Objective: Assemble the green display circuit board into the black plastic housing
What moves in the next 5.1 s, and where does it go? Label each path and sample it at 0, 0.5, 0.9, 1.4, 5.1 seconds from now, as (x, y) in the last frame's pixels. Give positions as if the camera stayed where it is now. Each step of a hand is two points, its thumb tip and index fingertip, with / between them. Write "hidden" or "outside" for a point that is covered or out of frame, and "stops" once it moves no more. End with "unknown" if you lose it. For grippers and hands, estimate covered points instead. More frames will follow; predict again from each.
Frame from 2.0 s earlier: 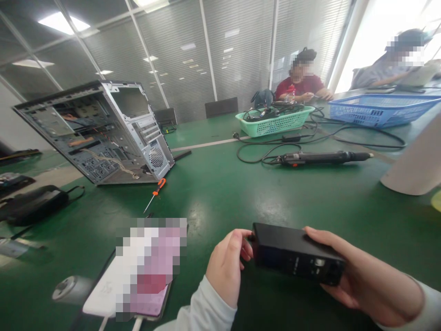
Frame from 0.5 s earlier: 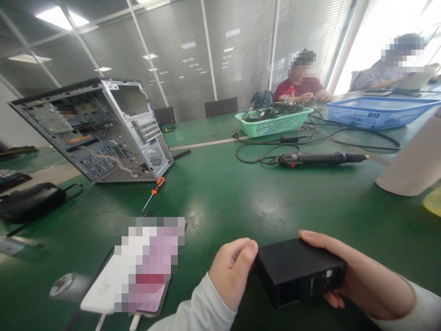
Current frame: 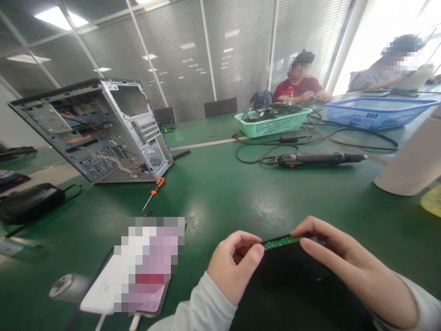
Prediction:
black plastic housing: (286, 268) (297, 271) (299, 276) (314, 288) hidden
green display circuit board: (280, 243) (289, 252) (292, 254) (282, 261) (251, 232)
left hand: (264, 247)/(261, 248) (274, 263)/(265, 251) (278, 260)/(266, 257) (276, 250)/(264, 259) (245, 229)/(252, 241)
right hand: (295, 236)/(293, 241) (287, 258)/(284, 247) (289, 255)/(285, 246) (289, 247)/(286, 255) outside

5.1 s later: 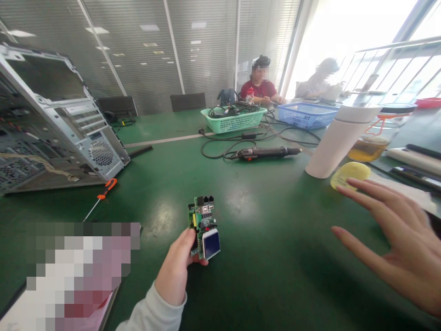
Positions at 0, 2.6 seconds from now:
green display circuit board: (204, 228) (233, 241)
right hand: (343, 229)/(339, 188) (235, 228)/(228, 238)

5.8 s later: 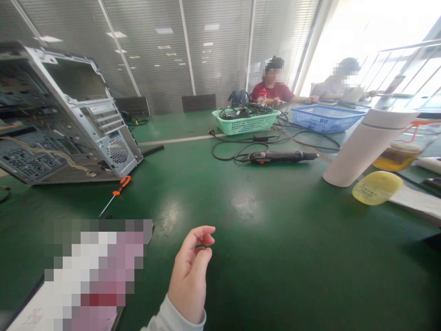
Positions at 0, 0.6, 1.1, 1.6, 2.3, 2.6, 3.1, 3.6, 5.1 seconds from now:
black plastic housing: hidden hidden (306, 240) (233, 257) (249, 264) (251, 279) (242, 252) (247, 254) (278, 286)
green display circuit board: hidden hidden (306, 237) (232, 248) (234, 241) (235, 237) (237, 232) (246, 244) (242, 270)
left hand: (208, 246)/(213, 233) (209, 245)/(212, 232) (205, 240)/(208, 227) (210, 239)/(214, 224) (223, 255)/(224, 249) (201, 243)/(215, 246) (222, 242)/(218, 226) (235, 258)/(229, 240) (245, 273)/(245, 265)

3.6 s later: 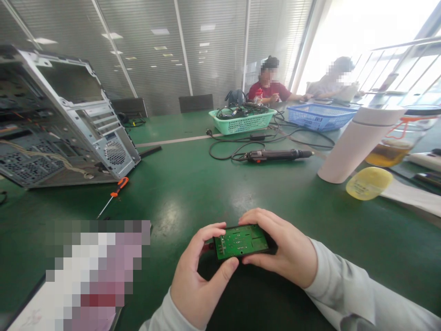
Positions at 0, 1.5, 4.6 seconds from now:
black plastic housing: (243, 250) (273, 280) hidden
green display circuit board: (241, 241) (237, 266) (207, 239)
left hand: (230, 255)/(225, 237) (240, 268)/(241, 261) (206, 234)/(226, 230)
right hand: (242, 260)/(241, 229) (247, 260)/(245, 258) unknown

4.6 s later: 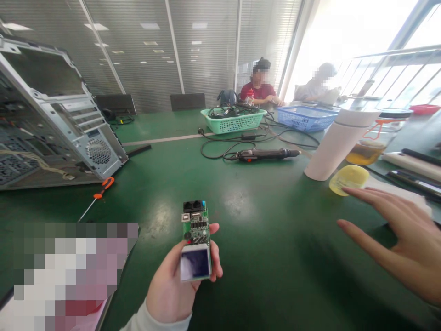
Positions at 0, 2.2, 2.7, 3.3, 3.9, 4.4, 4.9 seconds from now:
black plastic housing: hidden (434, 247) (360, 240) (308, 234) (222, 228) (224, 231) (238, 235)
green display circuit board: (196, 239) hidden hidden (305, 229) (221, 234) (221, 221) hidden
left hand: (195, 234)/(216, 229) (210, 249)/(213, 229) (210, 252)/(211, 226) (208, 252)/(210, 227) (200, 238)/(199, 216) (200, 238)/(194, 212) (212, 250)/(207, 227)

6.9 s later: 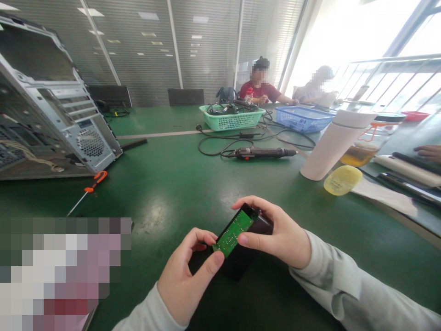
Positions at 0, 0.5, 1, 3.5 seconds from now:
black plastic housing: (241, 246) (241, 259) (244, 259) (390, 235)
green display circuit board: (233, 233) (226, 237) (215, 243) (199, 230)
left hand: (219, 249)/(214, 247) (212, 238)/(207, 248) (200, 240)/(212, 230) (186, 222)/(194, 220)
right hand: (234, 236)/(234, 210) (229, 238)/(228, 220) (231, 241)/(228, 224) unknown

